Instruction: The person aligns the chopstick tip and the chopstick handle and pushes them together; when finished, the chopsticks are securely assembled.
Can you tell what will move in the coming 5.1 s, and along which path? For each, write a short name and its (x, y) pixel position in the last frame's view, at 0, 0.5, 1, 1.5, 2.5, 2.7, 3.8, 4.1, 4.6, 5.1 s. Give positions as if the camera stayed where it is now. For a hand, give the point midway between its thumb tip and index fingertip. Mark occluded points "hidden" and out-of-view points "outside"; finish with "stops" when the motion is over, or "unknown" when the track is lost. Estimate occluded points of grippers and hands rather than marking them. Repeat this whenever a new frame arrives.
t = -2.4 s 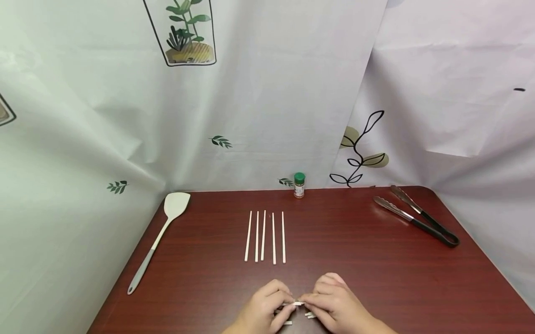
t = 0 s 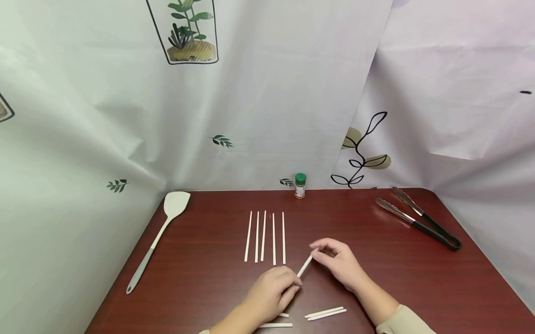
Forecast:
white chopstick handle: (302, 281) (304, 272) (301, 260) (298, 256) stops
white chopstick tip: (306, 264) (305, 237) (295, 231) stops
left hand: (298, 290) (307, 286) (303, 271) (299, 267) (298, 266) (297, 265) (295, 290) (293, 302) (288, 314) (287, 313)
right hand: (310, 254) (301, 229) (291, 224) (289, 222) (290, 223) (291, 226) (300, 267) (304, 283) (308, 320) (310, 322)

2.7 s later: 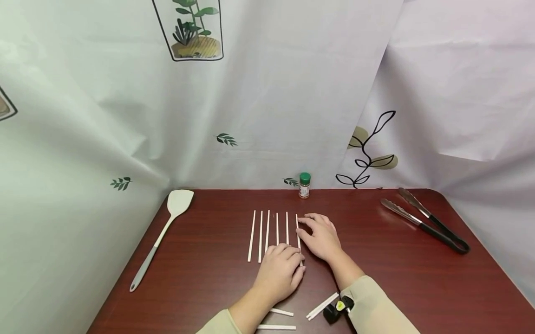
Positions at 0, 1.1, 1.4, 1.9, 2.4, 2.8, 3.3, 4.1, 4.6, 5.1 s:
white chopstick handle: (279, 312) (279, 312) (279, 312) (279, 312) (283, 313) (284, 308) (288, 305) (292, 307) (294, 310) (296, 314)
white chopstick tip: (322, 304) (322, 304) (322, 304) (322, 304) (328, 316) (329, 312) (324, 300) (320, 308) (317, 312) (314, 314)
left hand: (301, 266) (299, 292) (297, 303) (292, 316) (291, 315) (292, 311) (293, 306) (295, 310) (297, 315) (297, 318)
right hand: (295, 226) (304, 268) (309, 285) (313, 323) (315, 324) (316, 319) (312, 299) (306, 310) (304, 314) (303, 316)

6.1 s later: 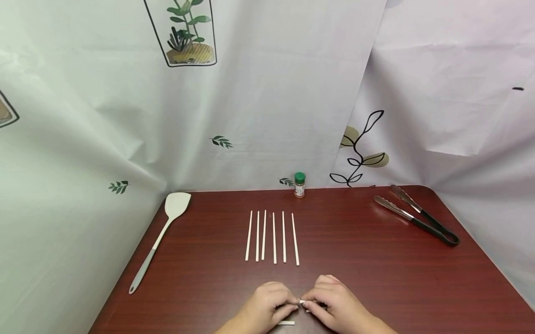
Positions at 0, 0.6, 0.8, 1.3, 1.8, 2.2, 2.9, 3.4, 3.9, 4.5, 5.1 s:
white chopstick handle: (291, 303) (291, 307) (291, 305) (287, 298) (313, 294) (318, 277) (311, 269) (311, 260) (309, 256) (308, 251) (307, 252)
white chopstick tip: (306, 302) (305, 304) (306, 302) (317, 282) (322, 258) (320, 241) (307, 238) (305, 230) (304, 228) stops
left hand: (295, 312) (297, 313) (297, 310) (296, 303) (313, 310) (319, 291) (312, 282) (308, 274) (304, 271) (302, 268) (296, 267)
right hand: (299, 309) (299, 310) (301, 307) (315, 283) (322, 250) (316, 232) (304, 236) (302, 236) (302, 237) (302, 236) (305, 239)

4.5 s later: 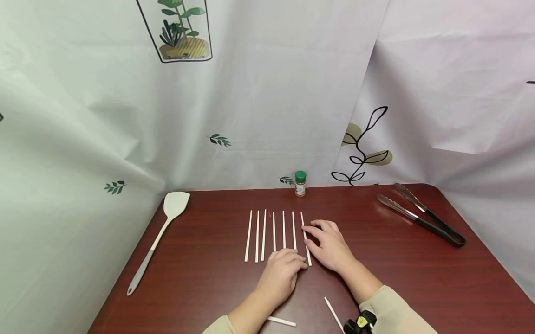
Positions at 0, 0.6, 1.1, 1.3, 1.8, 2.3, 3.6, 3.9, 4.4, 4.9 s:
white chopstick handle: (280, 321) (280, 321) (280, 321) (280, 321) (280, 321) (277, 316) (283, 306) (281, 312) (283, 316) (285, 318)
white chopstick tip: (334, 315) (334, 315) (334, 315) (334, 315) (334, 315) (337, 321) (323, 309) (320, 314) stops
left hand: (302, 270) (296, 270) (292, 271) (293, 284) (287, 330) (285, 322) (289, 305) (288, 312) (293, 315) (295, 320)
right hand: (302, 236) (306, 240) (310, 273) (316, 292) (315, 319) (315, 313) (307, 314) (303, 320) stops

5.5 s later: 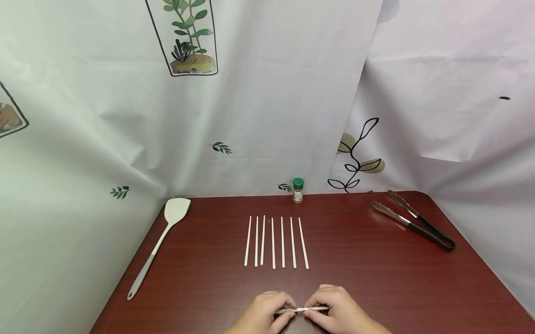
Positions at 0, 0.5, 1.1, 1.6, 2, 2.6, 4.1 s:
white chopstick handle: (285, 310) (286, 312) (288, 314) (291, 313) (299, 308) (324, 313) (329, 281)
white chopstick tip: (318, 308) (318, 310) (318, 311) (321, 306) (327, 282) (325, 270) (322, 248)
left hand: (292, 316) (293, 318) (296, 320) (300, 312) (303, 317) (327, 331) (330, 293)
right hand: (301, 318) (302, 319) (304, 321) (307, 316) (318, 279) (323, 262) (318, 242)

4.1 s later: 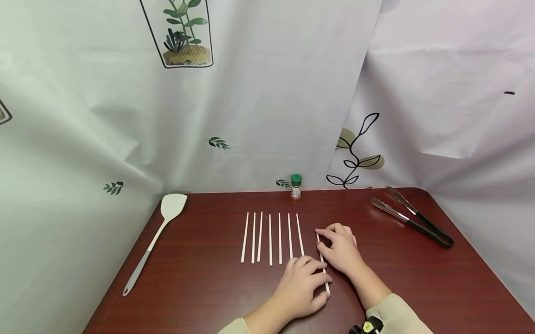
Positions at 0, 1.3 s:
white chopstick handle: (326, 279) (316, 257)
white chopstick tip: (319, 246) (310, 230)
left hand: (327, 291) (319, 270)

